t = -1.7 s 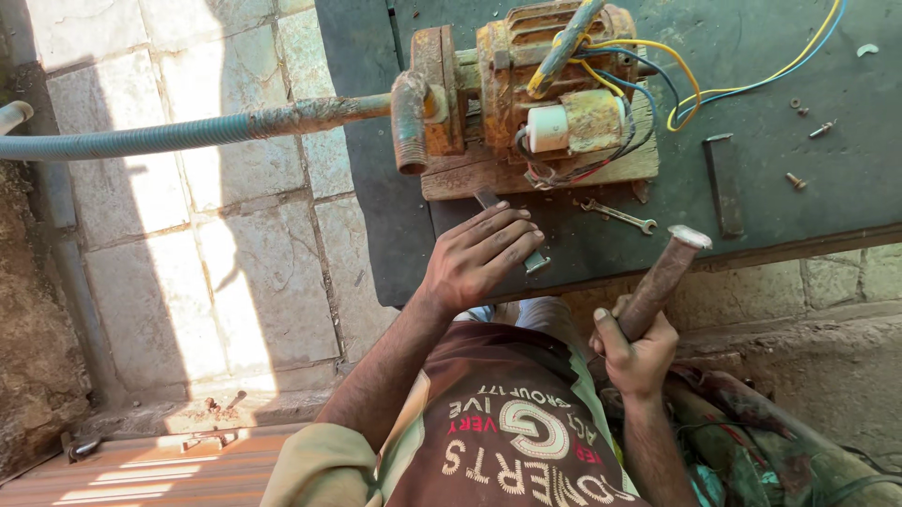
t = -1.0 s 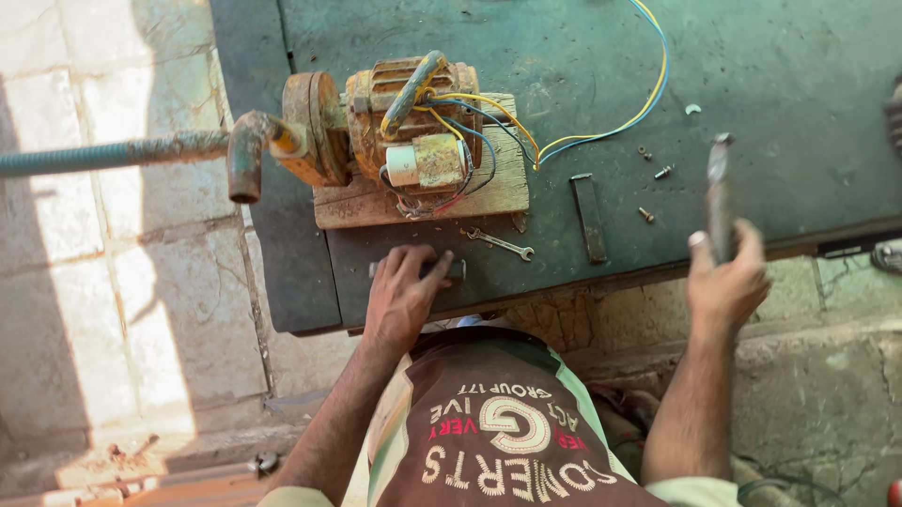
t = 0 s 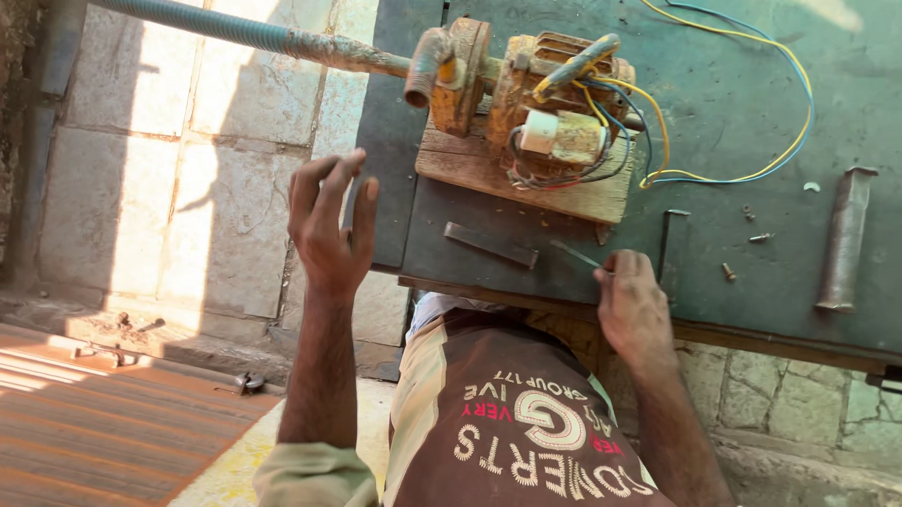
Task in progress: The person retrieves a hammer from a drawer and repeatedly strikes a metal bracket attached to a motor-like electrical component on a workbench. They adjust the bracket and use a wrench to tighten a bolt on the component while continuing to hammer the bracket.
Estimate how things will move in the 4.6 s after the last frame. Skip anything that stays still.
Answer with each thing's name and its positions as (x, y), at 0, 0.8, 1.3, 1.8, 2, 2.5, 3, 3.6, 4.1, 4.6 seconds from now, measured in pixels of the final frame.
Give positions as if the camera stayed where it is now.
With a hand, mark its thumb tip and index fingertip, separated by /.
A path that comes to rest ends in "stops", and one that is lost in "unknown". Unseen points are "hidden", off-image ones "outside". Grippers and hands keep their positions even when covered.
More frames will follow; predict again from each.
small open-ended wrench: (582, 258) (447, 123) (452, 118) (464, 123) (468, 125) (478, 129) (480, 127) hidden hidden hidden
rusty motor pump with wooden base and hose: (536, 110) (529, 93) (537, 82) (541, 81) (549, 77) (551, 78) (556, 77) stops
left hand: (371, 179)/(358, 155) (492, 43)/(490, 39) (496, 30)/(492, 24) (499, 27)/(493, 27) (501, 25)/(490, 34) (495, 19)/(485, 40) (498, 21)/(487, 43) (496, 17)/(482, 43) (499, 14)/(481, 38) (501, 22)/(482, 41)
right hand: (598, 267)/(610, 262) (475, 154)/(485, 139) (466, 163)/(473, 149) (462, 170)/(475, 162) (464, 162)/(485, 141) (472, 158)/(482, 149) (489, 154)/(467, 141) (463, 144)/(479, 130) (472, 130)/(482, 121) (464, 145)/(477, 143)

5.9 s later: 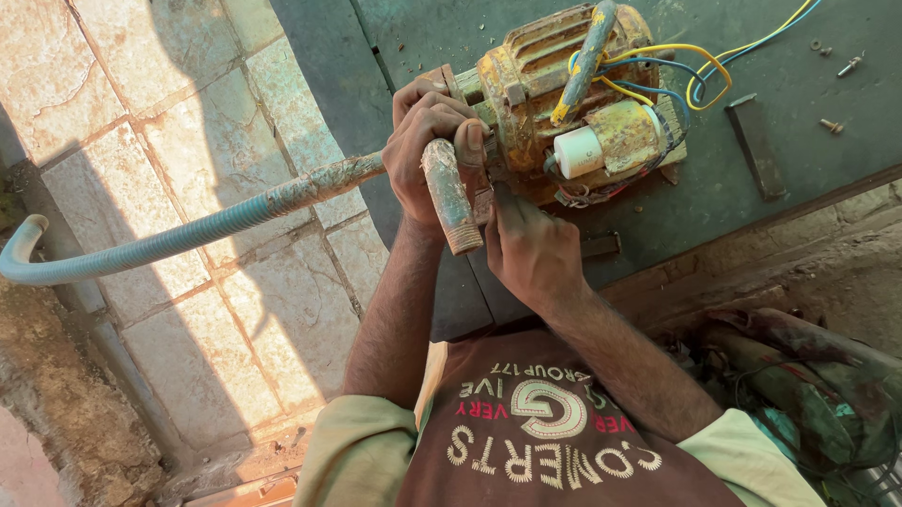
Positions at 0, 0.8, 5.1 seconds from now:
right hand: (491, 212)/(498, 187) (484, 195)/(492, 165) (462, 172)/(480, 144)

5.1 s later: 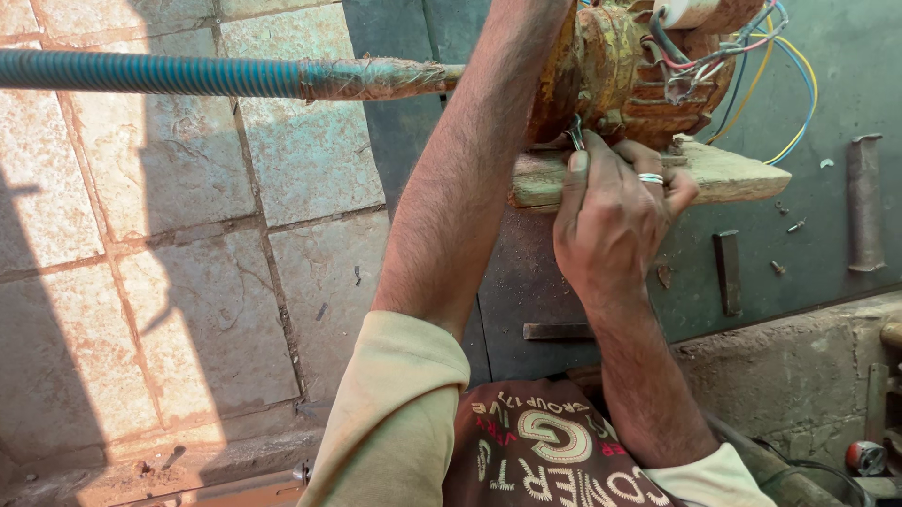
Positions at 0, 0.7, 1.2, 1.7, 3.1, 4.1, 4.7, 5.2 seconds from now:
thick steel bar hammer: (864, 203) (864, 203) (864, 203) (864, 203) (729, 384) (706, 385) outside (608, 354)
flat steel chisel: (567, 331) (567, 331) (567, 331) (567, 331) (547, 289) (540, 272) (550, 267) (554, 260)
small open-ended wrench: (579, 141) (769, 257) (699, 266) (676, 270) stops
rusty motor pump with wooden base and hose: hidden hidden (657, 153) (650, 166) (597, 192) stops
right hand: (579, 154)/(591, 134) (758, 263)/(754, 250) (691, 270)/(695, 262) (725, 241)/(741, 228) (733, 363)/(720, 356) (643, 408)/(658, 389) (601, 409)/(639, 413) (545, 354)/(553, 353)

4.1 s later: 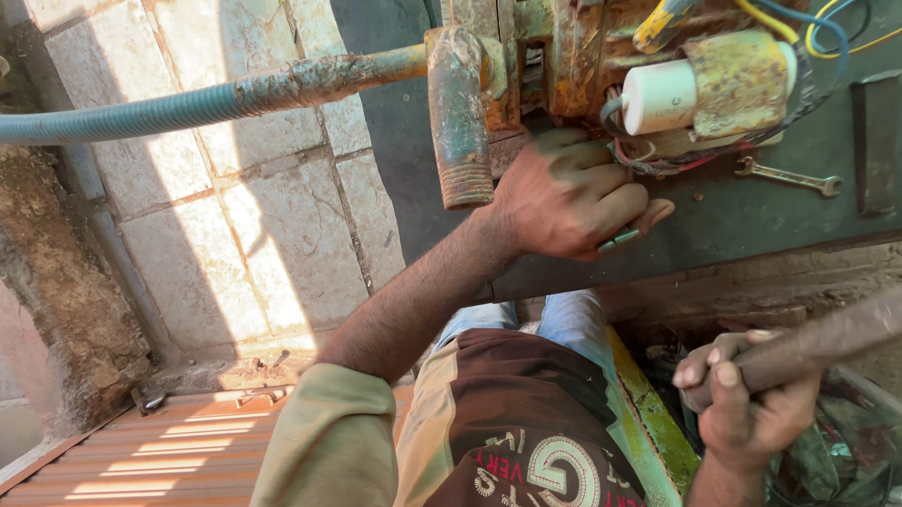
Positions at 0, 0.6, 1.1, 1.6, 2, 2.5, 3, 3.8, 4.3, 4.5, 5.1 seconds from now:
thick steel bar hammer: (817, 345) outside (637, 286) (692, 331) (667, 324) (687, 332) (705, 325) (734, 313) (901, 355) outside outside
flat steel chisel: (581, 186) (594, 183) (602, 173) (595, 189) (607, 182) (598, 188) (604, 171) (598, 363) (727, 377) (754, 369) outside
rusty motor pump with wooden base and hose: (620, 63) (620, 63) (620, 63) (620, 63) (620, 63) (620, 63) (620, 63) (620, 63) (620, 63) (608, 42) outside
left hand: (664, 210)/(618, 207) (638, 203)/(627, 193) (643, 202)/(645, 184) (640, 213)/(617, 213) (645, 183)/(623, 193) (639, 204)/(622, 196) (634, 188)/(626, 175) (630, 448)/(622, 409) (507, 298)/(462, 227) (456, 231)/outside (581, 50)/(554, 88)
right hand: (730, 362)/(758, 339) (635, 365)/(689, 376) (583, 290)/(593, 289) (623, 319)/(637, 321) (611, 326)/(619, 328) (621, 321)/(635, 322) (627, 311)/(634, 330) (683, 336)/(642, 324) (769, 347)/(758, 329) (802, 345)/(791, 324) outside

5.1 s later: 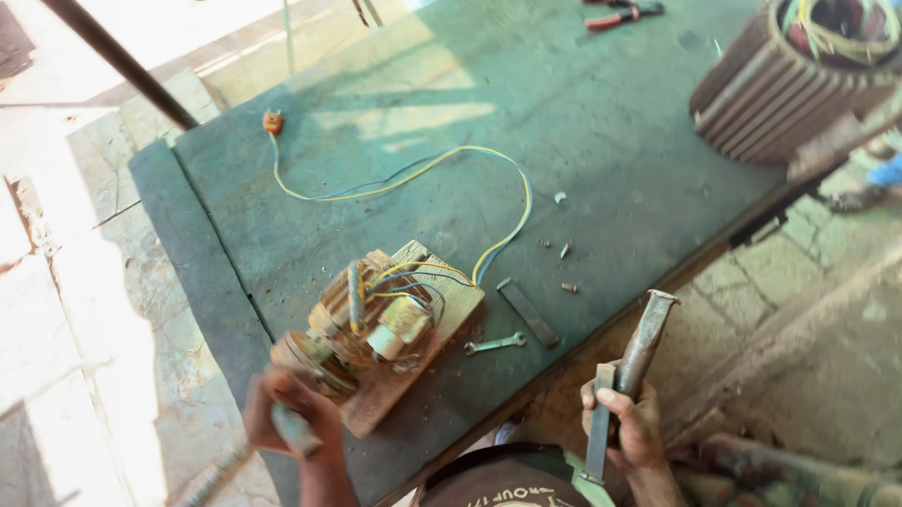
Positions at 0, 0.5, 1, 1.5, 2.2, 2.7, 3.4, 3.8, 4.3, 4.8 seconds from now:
thick steel bar hammer: (638, 355) (554, 325) (491, 395) (479, 459) (494, 447) (493, 441) (489, 444) (492, 453) (540, 417) (576, 398)
flat steel chisel: (599, 422) (527, 402) (528, 498) outside (449, 474) (434, 443) (406, 429) (400, 419) stops
rusty motor pump with wooden base and hose: (364, 324) (372, 343) stops
left hand: (277, 371)/(306, 378) (380, 450)/(364, 453) (542, 503)/(549, 463) outside (463, 492)/(448, 466) (456, 454)/(456, 419) (420, 440)/(418, 410) (412, 428)/(408, 401) (402, 427)/(405, 399) (401, 426)/(402, 405)
right hand: (606, 390)/(604, 369) (546, 377)/(541, 357) (502, 436)/(488, 430) (478, 481)/(475, 484) (495, 480)/(496, 475) (494, 472)/(497, 465) (485, 478)/(491, 470) (484, 482)/(491, 475) (499, 455)/(509, 443) (503, 445)/(510, 442)

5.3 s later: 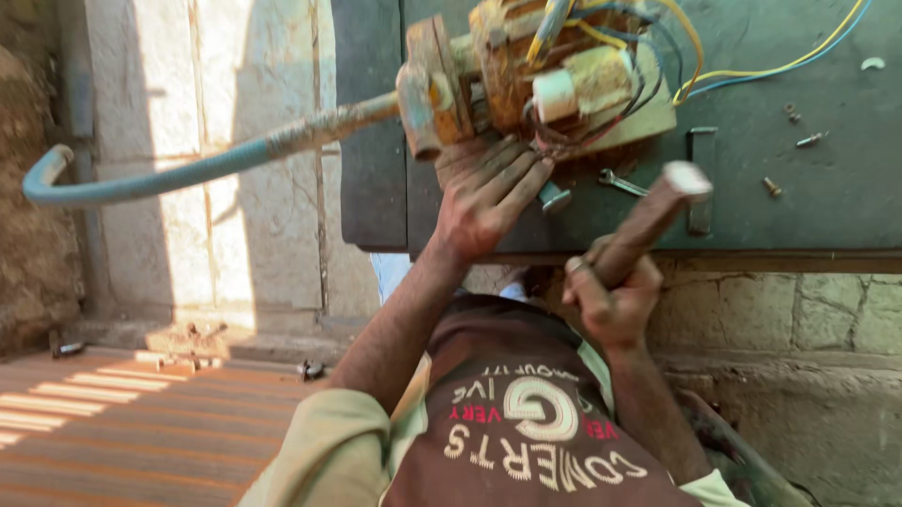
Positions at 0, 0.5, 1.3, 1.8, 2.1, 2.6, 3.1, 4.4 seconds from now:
thick steel bar hammer: (637, 232) (630, 241) (630, 239) (621, 240) (635, 207) (547, 196) (659, 198) (637, 218)
flat steel chisel: (528, 172) (534, 179) (534, 161) (502, 135) (508, 147) (501, 124) (486, 121) (514, 153)
left hand: (530, 189)/(547, 162) (536, 188)/(553, 164) (528, 175)/(549, 147) (503, 140)/(504, 117) (507, 148)/(511, 122) (514, 145)/(514, 123) (498, 126)/(496, 101) (514, 152)/(521, 131)
right hand: (577, 266)/(586, 268) (579, 270)/(589, 273) (577, 269)/(587, 275) (573, 267)/(586, 268) (596, 257)/(610, 253) (540, 247)/(550, 242) (595, 254)/(607, 247) (589, 268)/(601, 266)

